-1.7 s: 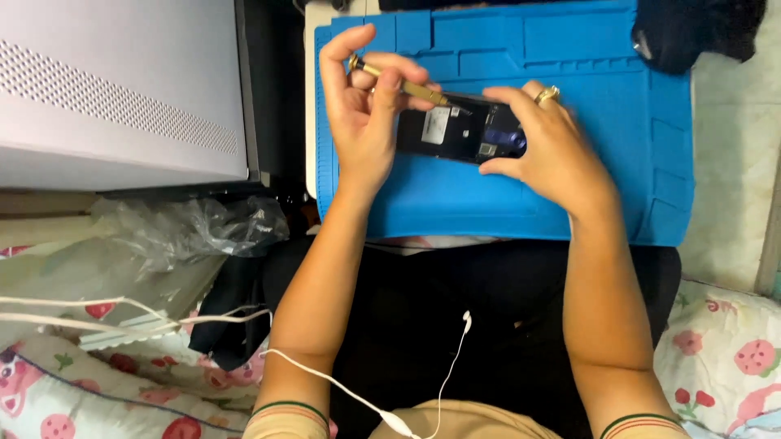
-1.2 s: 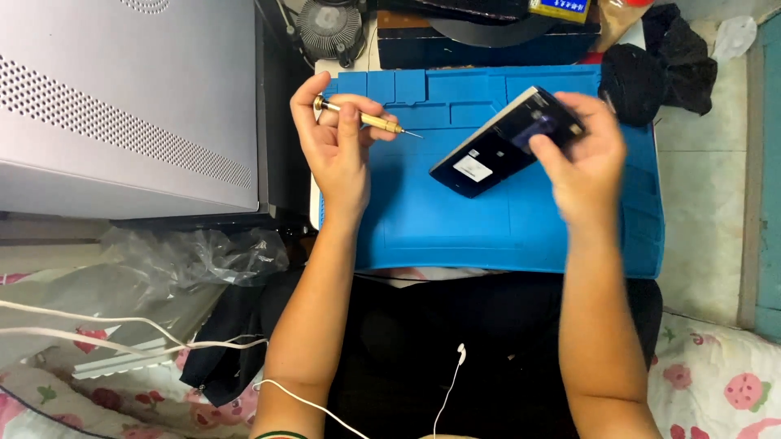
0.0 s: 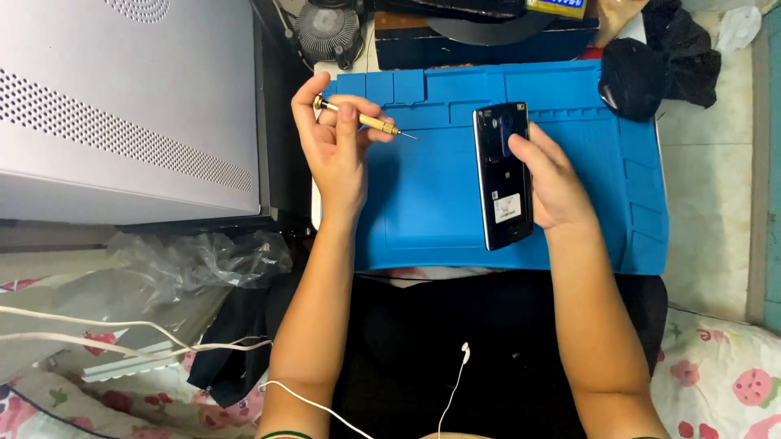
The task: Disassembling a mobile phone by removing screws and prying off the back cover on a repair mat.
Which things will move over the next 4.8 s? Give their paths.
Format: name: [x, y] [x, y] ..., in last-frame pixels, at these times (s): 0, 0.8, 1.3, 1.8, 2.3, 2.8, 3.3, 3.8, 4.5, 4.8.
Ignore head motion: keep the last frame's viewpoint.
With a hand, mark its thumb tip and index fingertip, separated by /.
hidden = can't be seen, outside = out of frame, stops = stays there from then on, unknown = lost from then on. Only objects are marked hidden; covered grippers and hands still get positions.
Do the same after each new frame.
black smartphone: [504, 174] [483, 196] [462, 183] [463, 183] [464, 180] [458, 178] [465, 179] [462, 178] [451, 180] [457, 183]
gold precision screwdriver: [364, 119] [385, 134] [406, 144] [407, 145] [410, 133] [411, 126] [414, 131] [409, 123] [427, 133] [474, 134]
left hand: [345, 105]/[330, 79] [367, 119]/[339, 117] [398, 133]/[392, 134] [400, 131]/[395, 137] [414, 123]/[411, 118] [414, 118]/[417, 105] [417, 120]/[430, 114] [420, 121]/[425, 109] [431, 130]/[407, 105] [479, 138]/[467, 127]
right hand: [513, 139]/[500, 117] [462, 182]/[475, 142] [440, 214]/[440, 157] [439, 212]/[442, 159] [442, 210]/[441, 161] [430, 204]/[433, 168] [510, 213]/[516, 147] [492, 214]/[508, 154] [499, 219]/[503, 161] [496, 219]/[507, 162]

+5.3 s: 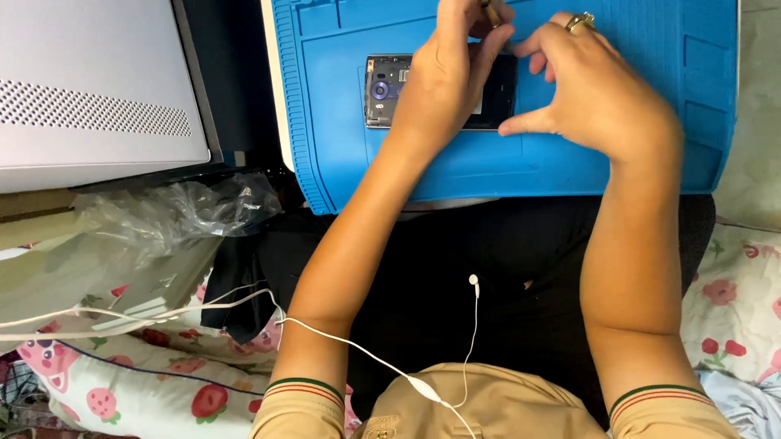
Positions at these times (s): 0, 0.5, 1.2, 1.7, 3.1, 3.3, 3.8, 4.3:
black smartphone: [442, 93] [439, 87] [439, 90] [434, 88] [431, 78] stops
gold precision screwdriver: [493, 15] [531, 12] [520, 18] outside [269, 84] [266, 76] [272, 53] [284, 48]
left hand: [503, 33]/[495, 3] [547, 25]/outside [525, 41]/outside outside [270, 75]/[254, 73] [264, 68]/[246, 50] [265, 49]/[253, 32] [280, 38]/[264, 27]
right hand: [505, 139]/[525, 61] [497, 133]/[531, 66] [499, 137]/[531, 65] [505, 141]/[523, 56] outside outside outside unknown

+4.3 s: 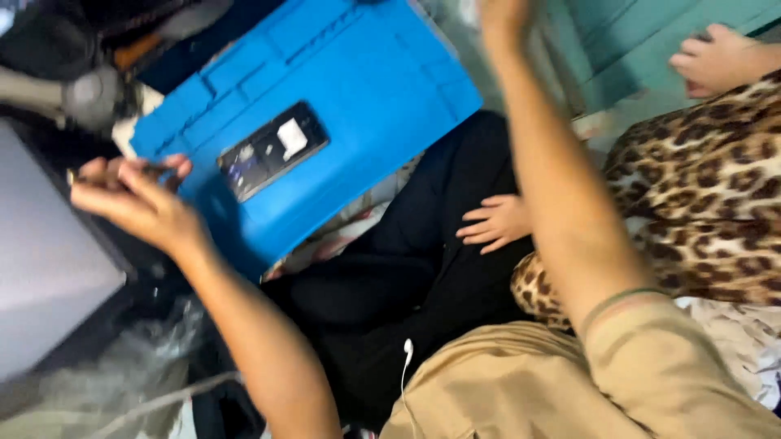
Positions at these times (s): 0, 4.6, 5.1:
left hand: [115, 169]/[105, 170] [192, 158]/[191, 172] unknown

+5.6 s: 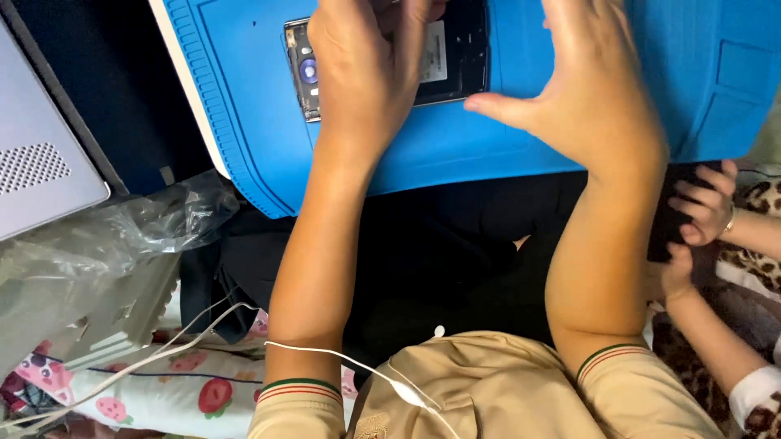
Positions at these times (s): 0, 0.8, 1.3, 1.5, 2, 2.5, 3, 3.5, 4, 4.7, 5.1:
black smartphone: [393, 70] [391, 55] [380, 66] [379, 67] [375, 66] [377, 65] [372, 77] [360, 84] [361, 74] [358, 77] [352, 83]
gold precision screwdriver: hidden outside outside outside outside outside outside [205, 6] outside outside hidden

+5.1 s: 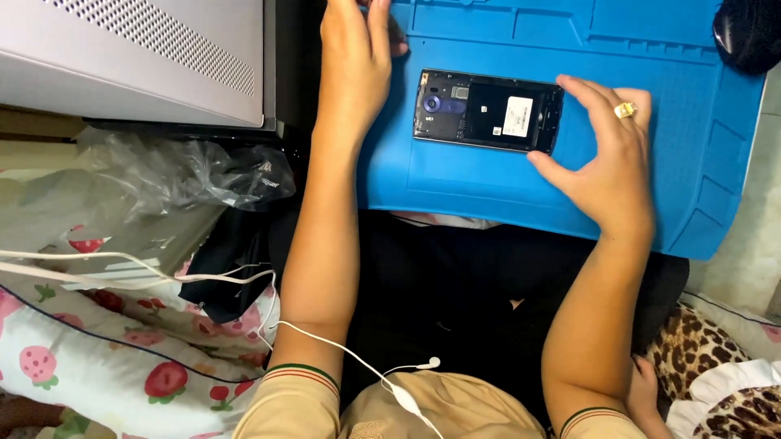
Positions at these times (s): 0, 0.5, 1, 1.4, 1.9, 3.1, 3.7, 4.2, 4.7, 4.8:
gold precision screwdriver: hidden hidden hidden [548, 69] [592, 83] [596, 77] [429, 17] hidden hidden hidden
left hand: outside/[381, 3] outside/[400, 23] [482, 41]/[475, 40] [550, 91]/[552, 49] [589, 95]/[608, 70] [581, 97]/[628, 48] [433, 11]/[425, 8] [377, 11]/[394, 22] unknown

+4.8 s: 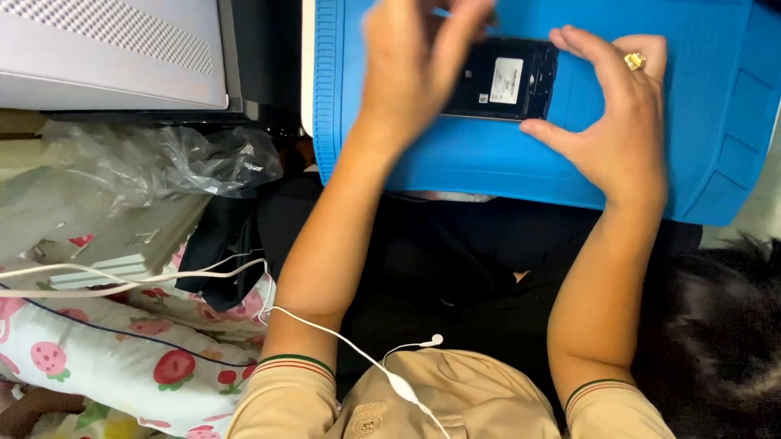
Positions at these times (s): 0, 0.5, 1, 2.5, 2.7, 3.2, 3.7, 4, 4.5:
gold precision screwdriver: hidden [554, 36] [595, 45] [587, 49] [560, 24] [526, 21] [492, 18] [471, 16] [540, 31]
left hand: [476, 0]/outside [550, 67]/[566, 5] [581, 68]/[629, 17] [566, 67]/[618, 7] [548, 57]/outside outside outside [472, 6]/[458, 1] [536, 65]/outside

